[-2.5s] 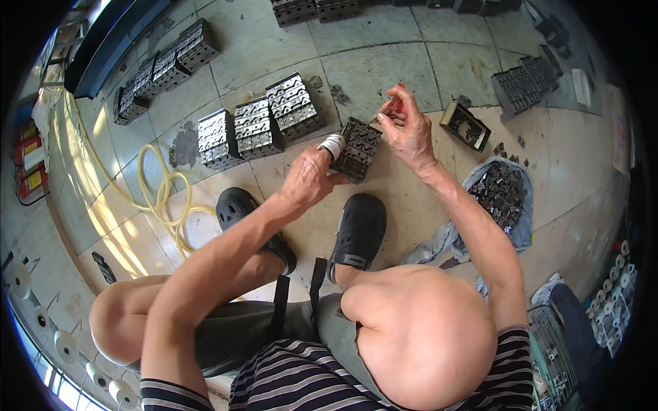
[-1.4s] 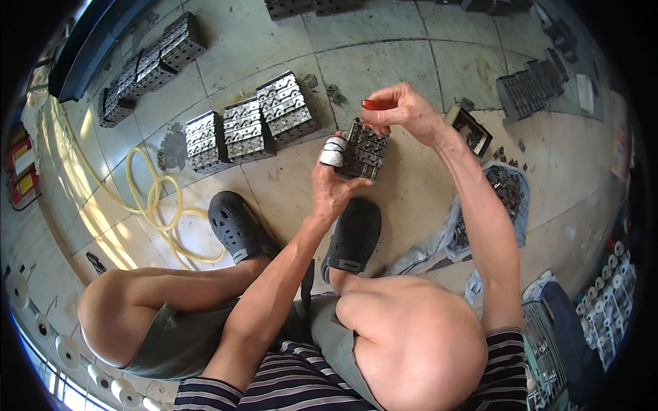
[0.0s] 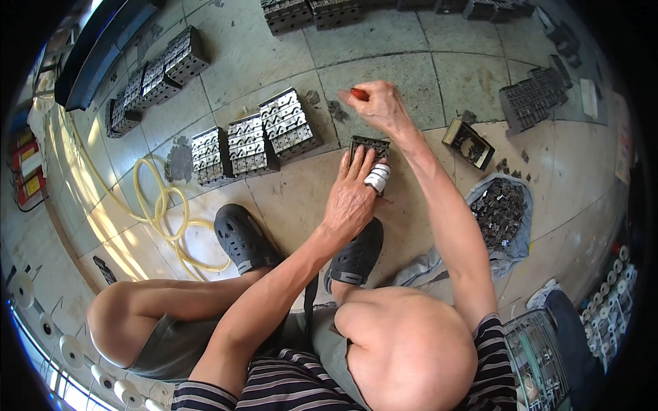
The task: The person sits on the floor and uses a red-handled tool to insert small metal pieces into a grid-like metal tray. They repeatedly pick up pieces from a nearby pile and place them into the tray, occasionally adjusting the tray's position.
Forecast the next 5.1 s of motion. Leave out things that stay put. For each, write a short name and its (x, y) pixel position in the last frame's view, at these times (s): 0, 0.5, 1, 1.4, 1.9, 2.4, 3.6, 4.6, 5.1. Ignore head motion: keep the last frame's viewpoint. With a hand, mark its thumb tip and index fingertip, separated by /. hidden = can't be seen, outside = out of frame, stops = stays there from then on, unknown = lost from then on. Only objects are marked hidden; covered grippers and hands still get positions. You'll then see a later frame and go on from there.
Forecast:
red T-handle hex key: (357, 95) (381, 112) (401, 128) (404, 116) (395, 144) (451, 210) hidden (390, 224) (417, 194)
small metal cam piece: hidden hidden hidden hidden hidden hidden (370, 175) (351, 176) (356, 184)
left hand: (383, 200)/(382, 160) (350, 211)/(348, 190) (344, 195)/(339, 179) (340, 189)/(334, 170) (336, 187)/(329, 168) (345, 192)/(334, 159) (363, 182)/(350, 151) (346, 176)/(335, 157) (351, 185)/(338, 159)
right hand: (344, 100)/(358, 105) (326, 113)/(327, 102) (399, 111)/(403, 104) (401, 89)/(396, 91) (398, 117)/(403, 116) (468, 183)/(467, 181) (431, 167)/(434, 160) (381, 184)/(379, 177) (430, 166)/(431, 164)

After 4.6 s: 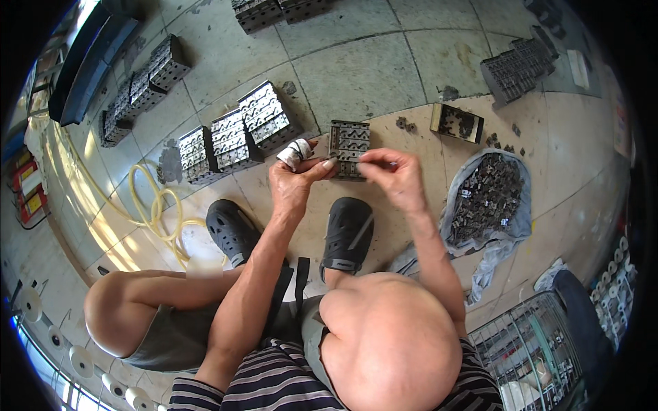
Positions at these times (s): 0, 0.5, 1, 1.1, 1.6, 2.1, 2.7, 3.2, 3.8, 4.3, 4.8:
red T-handle hex key: (376, 206) (405, 176) (403, 162) (400, 160) (406, 162) (353, 203) (351, 199) (396, 154) (380, 127) (374, 125) (340, 129)
left hand: (327, 161)/(316, 143) (333, 169)/(319, 145) (329, 164)/(317, 141) (325, 161)/(313, 140) (321, 156)/(311, 139) (329, 157)/(317, 139) (326, 157)/(324, 139) (318, 133)/(328, 125) (325, 142)/(323, 123) (326, 144)/(325, 127) (327, 149)/(327, 136)
right hand: (363, 165)/(360, 158) (416, 146)/(417, 143) (417, 129)/(417, 125) (413, 128)/(413, 123) (417, 132)/(414, 122) (345, 157)/(346, 154) (342, 159)/(349, 156) (386, 154)/(390, 135) (372, 133)/(367, 107) (369, 131)/(362, 106) (347, 133)/(330, 114)

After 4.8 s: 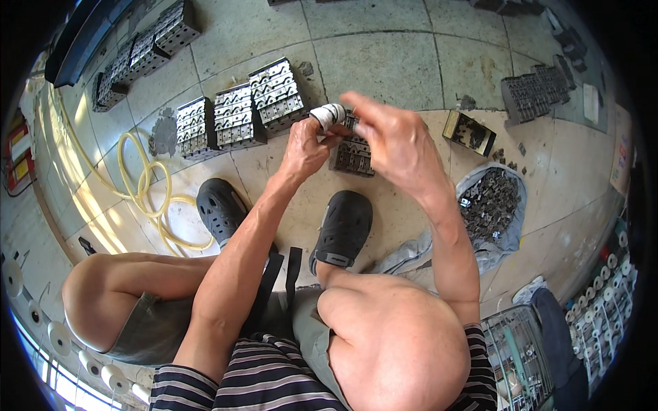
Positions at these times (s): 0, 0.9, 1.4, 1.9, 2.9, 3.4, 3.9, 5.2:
red T-handle hex key: (360, 121) (375, 118) (386, 111) (355, 114) (352, 109) (335, 104) (443, 191) hidden
left hand: (336, 139)/(338, 125) (342, 148)/(330, 134) (345, 150)/(334, 136) (353, 151)/(334, 135) (358, 148)/(336, 137) (350, 145)/(326, 125) (337, 119)/(313, 108) (316, 118)/(307, 112)
right hand: (366, 127)/(351, 104) (356, 127)/(356, 125) (382, 129)/(382, 114) (358, 122)/(367, 120) (332, 121)/(336, 106) (329, 130)/(328, 122) (437, 175)/(434, 175) (436, 215)/(450, 201)

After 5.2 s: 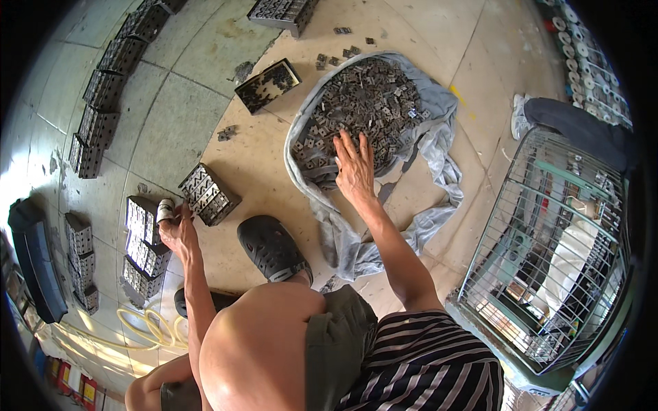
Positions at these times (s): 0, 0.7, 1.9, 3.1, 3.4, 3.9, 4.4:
red T-handle hex key: hidden hidden (226, 207) (244, 138) (246, 180) (247, 227) (242, 223)
small metal cam piece: hidden (379, 115) (202, 202) (200, 204) (199, 206) (203, 209) (200, 202)
left hand: (182, 202)/(177, 203) (182, 204)/(176, 204) (201, 203)/(194, 195) (195, 212)/(184, 207) (193, 214)/(184, 211) (197, 213)/(186, 211) (199, 207)/(185, 204)
right hand: (341, 159)/(337, 138) (376, 126)/(375, 113) (209, 201)/(195, 198) (234, 129)/(231, 127) (213, 171)/(211, 169) (209, 209)/(209, 206) (203, 200)/(201, 192)

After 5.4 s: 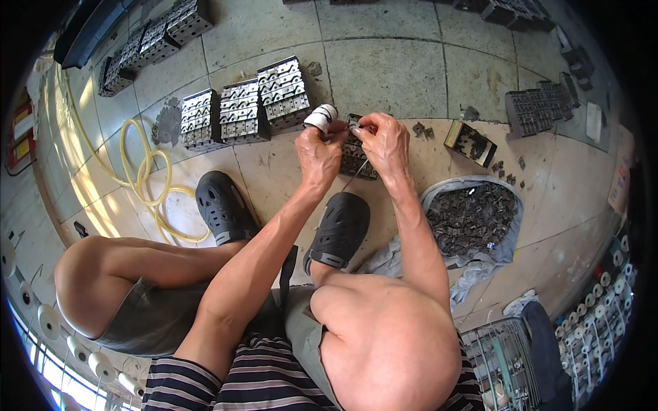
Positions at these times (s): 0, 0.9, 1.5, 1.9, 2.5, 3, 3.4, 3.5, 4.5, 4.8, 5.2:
red T-handle hex key: (363, 166) (410, 117) (358, 119) (384, 100) (377, 111) (379, 108) (369, 122) (366, 120) (368, 102) (364, 101) (391, 48)
grid-like metal cam block: (357, 148) (362, 147) (359, 151) (362, 147) (360, 150) (361, 148) (362, 146) (362, 146) (363, 146) (363, 145) (373, 113)
left hand: (342, 133)/(335, 117) (344, 136)/(336, 115) (343, 135)/(340, 117) (342, 141)/(329, 120) (344, 144)/(334, 128) (345, 144)/(330, 128) (361, 172)/(338, 143) (361, 173)/(337, 143) (365, 170)/(345, 140) (366, 172)/(346, 141) (366, 132)/(347, 105)
right hand: (359, 129)/(362, 121) (397, 121)/(403, 107) (382, 122)/(369, 113) (365, 112)/(360, 102) (358, 120)/(363, 118) (362, 124)/(360, 113) (384, 113)/(378, 99) (380, 115)/(382, 105) (372, 113)/(382, 112) (370, 112)/(378, 112) (391, 56)/(391, 50)

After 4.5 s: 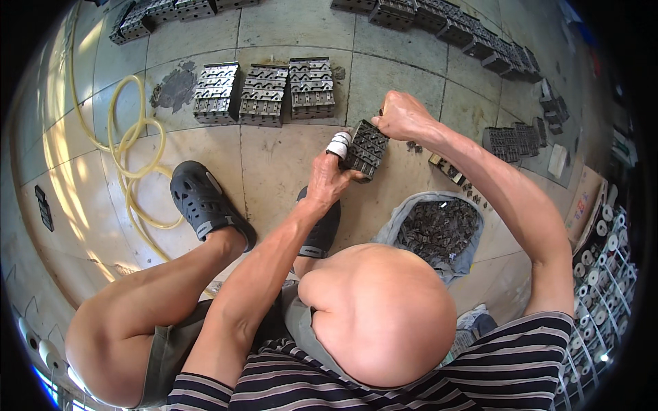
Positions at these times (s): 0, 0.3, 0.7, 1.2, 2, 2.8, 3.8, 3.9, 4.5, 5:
red T-handle hex key: (380, 113) (377, 112) (419, 75) (369, 155) (387, 107) hidden (356, 92) (360, 87) (359, 89) (361, 93)
grid-like metal cam block: (365, 150) (365, 149) (382, 123) (382, 120) (410, 94) stops
grid-like metal cam block: (311, 88) (311, 88) (311, 88) (309, 82) (329, 127) stops
left hand: (360, 172)/(348, 142) (361, 174)/(348, 144) (370, 139)/(360, 112) (331, 103)/(328, 77) (349, 155)/(304, 116) (349, 153)/(303, 117) (344, 151)/(309, 114) (341, 151)/(308, 114) (338, 149)/(307, 114) (336, 150)/(307, 114)
right hand: (383, 122)/(389, 124) (381, 122)/(385, 124) (419, 82)/(417, 76) (361, 142)/(373, 121) (374, 109)/(379, 92) (337, 77)/(328, 69) (335, 103)/(342, 93) (340, 101)/(348, 95) stops

